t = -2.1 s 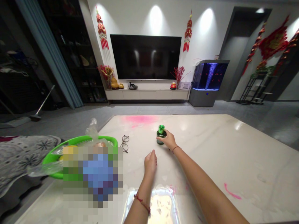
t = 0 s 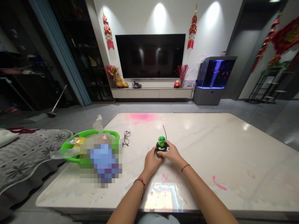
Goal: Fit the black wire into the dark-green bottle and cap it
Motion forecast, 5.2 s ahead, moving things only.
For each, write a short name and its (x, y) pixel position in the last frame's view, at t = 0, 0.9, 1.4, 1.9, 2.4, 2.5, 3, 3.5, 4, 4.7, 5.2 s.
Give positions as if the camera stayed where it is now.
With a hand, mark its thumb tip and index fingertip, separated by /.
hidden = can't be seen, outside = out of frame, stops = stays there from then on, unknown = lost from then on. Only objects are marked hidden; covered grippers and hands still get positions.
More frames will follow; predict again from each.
right hand: (159, 153)/(160, 143) (160, 145)/(163, 139) (163, 144)/(162, 138) (159, 147)/(164, 137) (162, 147)/(164, 140) (162, 147)/(164, 140) (160, 148)/(161, 140) (160, 147)/(163, 137) (163, 147)/(163, 140) (163, 146)/(163, 141) (160, 147)/(165, 136)

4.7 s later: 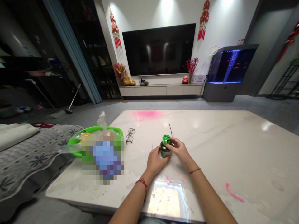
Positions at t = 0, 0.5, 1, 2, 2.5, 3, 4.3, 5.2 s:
left hand: (169, 157)/(165, 149) (169, 157)/(165, 149) (169, 156)/(165, 148) (169, 157)/(165, 148) (169, 156)/(164, 145) (166, 152)/(163, 142) (166, 153)/(164, 145) (166, 153)/(164, 145)

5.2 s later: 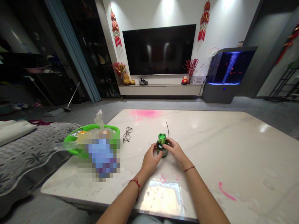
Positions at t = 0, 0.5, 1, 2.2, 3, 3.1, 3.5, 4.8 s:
shiny green cap: (162, 138) (162, 138) (162, 138) (167, 135) (173, 137) (174, 137) (176, 137) (174, 142)
left hand: (162, 152)/(160, 144) (162, 152)/(160, 144) (162, 152)/(160, 144) (162, 152)/(160, 144) (162, 152)/(160, 144) (162, 152)/(160, 144) (162, 152)/(159, 143) (172, 144)/(174, 141)
right hand: (163, 146)/(162, 138) (161, 147)/(162, 139) (161, 146)/(161, 138) (163, 141)/(165, 136) (171, 141)/(173, 136) (171, 141)/(174, 136) (174, 142)/(175, 137) (173, 147)/(173, 140)

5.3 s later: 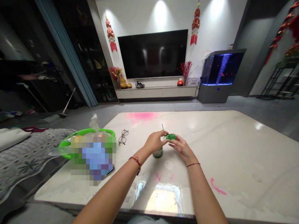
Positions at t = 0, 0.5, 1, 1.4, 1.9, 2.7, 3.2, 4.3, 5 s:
dark-green glass bottle: (158, 153) (158, 153) (158, 153) (158, 153) (157, 148) (157, 148) (154, 148) stops
shiny green cap: (171, 137) (170, 135) (169, 135) (167, 136) (173, 142) (166, 143) (162, 141) stops
thin black wire: (163, 128) (163, 128) (163, 128) (163, 128) (163, 128) (163, 128) (158, 131) (143, 139) (152, 133)
left hand: (168, 141)/(169, 135) (169, 139)/(168, 134) (167, 139)/(166, 132) (162, 138)/(166, 134) (161, 150)/(155, 135) (159, 157)/(155, 147) (156, 157)/(153, 146) (154, 158)/(152, 147) (153, 159)/(151, 145)
right hand: (172, 141)/(171, 136) (172, 137)/(171, 134) (169, 137)/(169, 135) (166, 140)/(169, 135) (173, 145)/(175, 141) (169, 142)/(168, 136) (165, 146)/(162, 143) (166, 146)/(163, 147) (172, 137)/(171, 134)

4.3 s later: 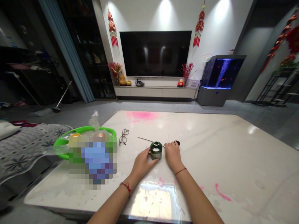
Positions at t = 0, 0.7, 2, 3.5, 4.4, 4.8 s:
thin black wire: (150, 141) (163, 136) (167, 142) (175, 132) (168, 133) (165, 133)
right hand: (168, 148)/(165, 149) (176, 139)/(175, 136) (173, 130)/(172, 129) (179, 131)/(179, 130) (165, 137)/(164, 136) (161, 140)/(160, 139)

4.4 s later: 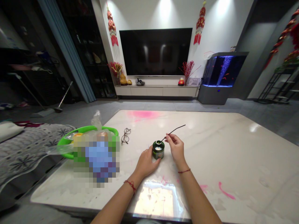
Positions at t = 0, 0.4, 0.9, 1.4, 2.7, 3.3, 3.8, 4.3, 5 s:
thin black wire: (172, 131) (169, 132) (167, 133) (166, 133) (165, 131) (165, 131) (165, 131) (164, 130) (163, 130)
right hand: (167, 136)/(166, 135) (164, 138)/(163, 137) (162, 139)/(161, 139) (161, 140)/(160, 139) (167, 143)/(165, 139) (168, 147)/(166, 143) (165, 146)/(163, 149) (168, 142)/(166, 141) (168, 139)/(167, 139)

